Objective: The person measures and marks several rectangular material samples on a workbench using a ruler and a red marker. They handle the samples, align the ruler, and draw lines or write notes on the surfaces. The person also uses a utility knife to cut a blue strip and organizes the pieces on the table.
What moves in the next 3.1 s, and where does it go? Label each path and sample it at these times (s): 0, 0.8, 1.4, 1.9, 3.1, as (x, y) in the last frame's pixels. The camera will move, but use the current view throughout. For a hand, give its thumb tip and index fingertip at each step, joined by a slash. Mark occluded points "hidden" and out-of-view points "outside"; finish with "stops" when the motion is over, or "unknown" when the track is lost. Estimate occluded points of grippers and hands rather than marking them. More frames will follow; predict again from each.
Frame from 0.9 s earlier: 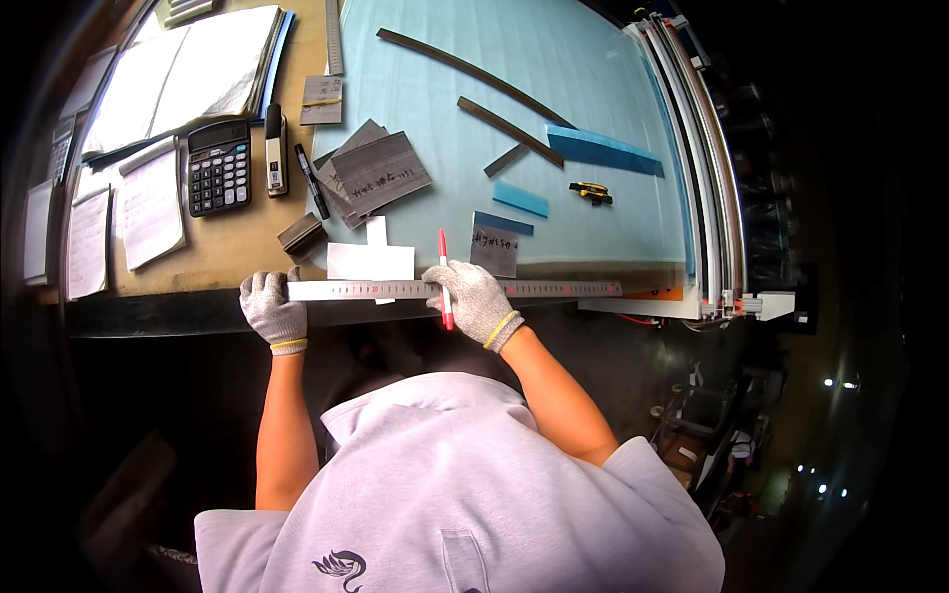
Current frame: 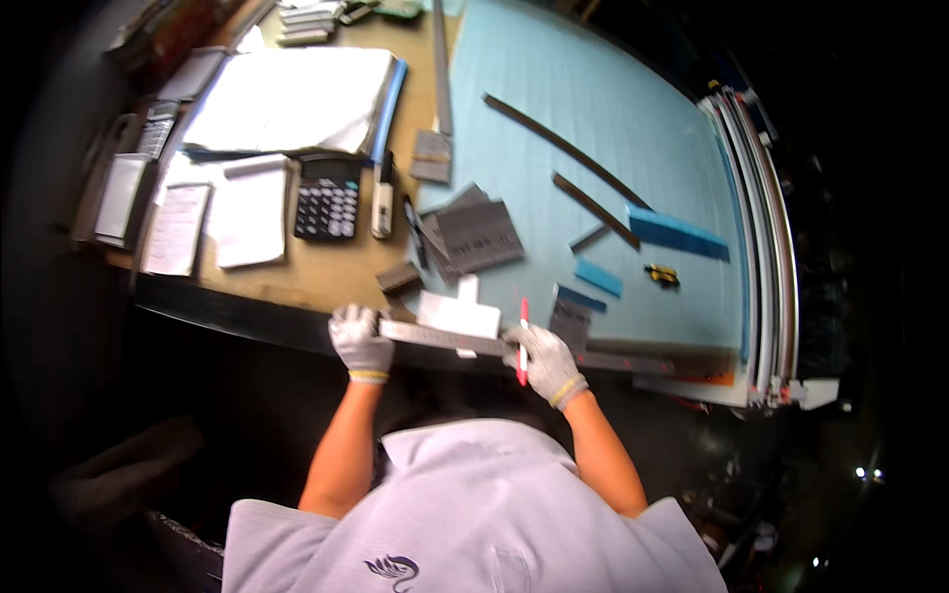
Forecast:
steel ruler: (526, 350) (521, 341) (521, 345) (527, 353) (603, 323)
red and white marker: (523, 342) (512, 331) (511, 333) (513, 343) (646, 358)
left hand: (386, 310)/(377, 319) (388, 309)/(379, 321) (389, 310)/(379, 321) (387, 309)/(378, 319) (527, 360)/(549, 326)
right hand: (505, 359)/(511, 342) (495, 351)/(499, 333) (494, 354)/(497, 333) (497, 361)/(497, 340) (629, 367)/(636, 348)

